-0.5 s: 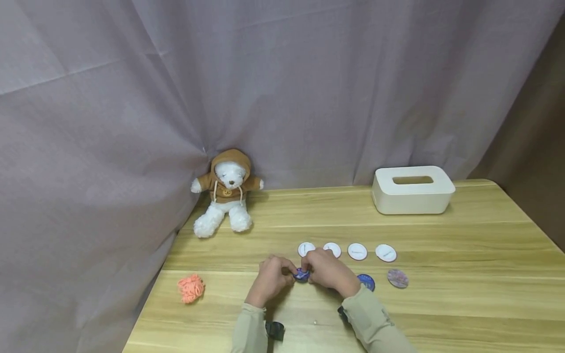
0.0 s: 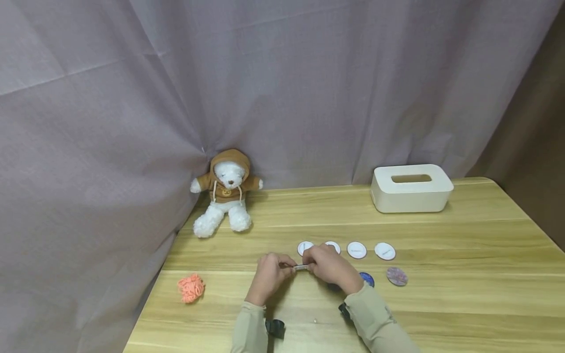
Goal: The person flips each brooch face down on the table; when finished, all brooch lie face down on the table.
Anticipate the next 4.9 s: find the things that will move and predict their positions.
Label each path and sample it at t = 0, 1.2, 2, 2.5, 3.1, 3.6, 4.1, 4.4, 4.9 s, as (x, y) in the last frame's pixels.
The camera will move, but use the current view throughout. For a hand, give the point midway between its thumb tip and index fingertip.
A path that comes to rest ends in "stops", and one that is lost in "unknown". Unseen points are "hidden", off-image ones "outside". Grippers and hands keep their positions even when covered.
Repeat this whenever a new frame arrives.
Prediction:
left hand: (305, 267) (309, 270) (311, 274) (311, 273) (319, 260) (334, 270) (339, 283) stops
right hand: (317, 266) (320, 269) (320, 272) (321, 270) (328, 262) (343, 271) (353, 283) (352, 282) (346, 280)

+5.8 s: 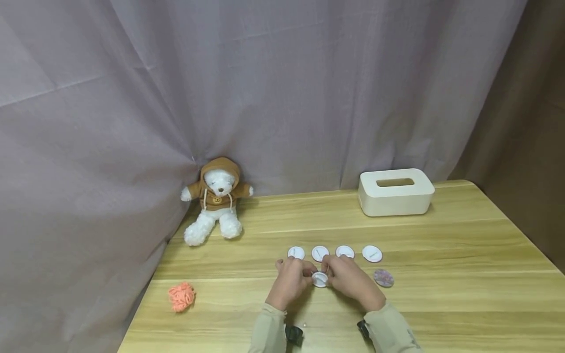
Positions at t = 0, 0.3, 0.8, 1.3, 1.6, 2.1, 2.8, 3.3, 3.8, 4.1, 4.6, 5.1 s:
left hand: (325, 277) (325, 276) (325, 278) (326, 277) (327, 273) (336, 266) (355, 285) (353, 287) (351, 284) (353, 278) stops
right hand: (336, 275) (335, 275) (335, 280) (334, 281) (336, 272) (344, 266) (362, 284) (365, 287) (361, 282) (362, 277) stops

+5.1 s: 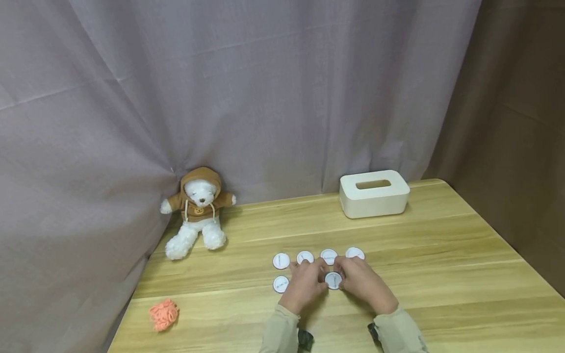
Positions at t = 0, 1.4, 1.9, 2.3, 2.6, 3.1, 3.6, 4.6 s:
left hand: (335, 277) (336, 281) (339, 276) (346, 268) (353, 267) (365, 271) (371, 280) (369, 275)
right hand: (350, 277) (348, 282) (349, 273) (356, 268) (361, 264) (370, 268) (381, 280) (378, 274)

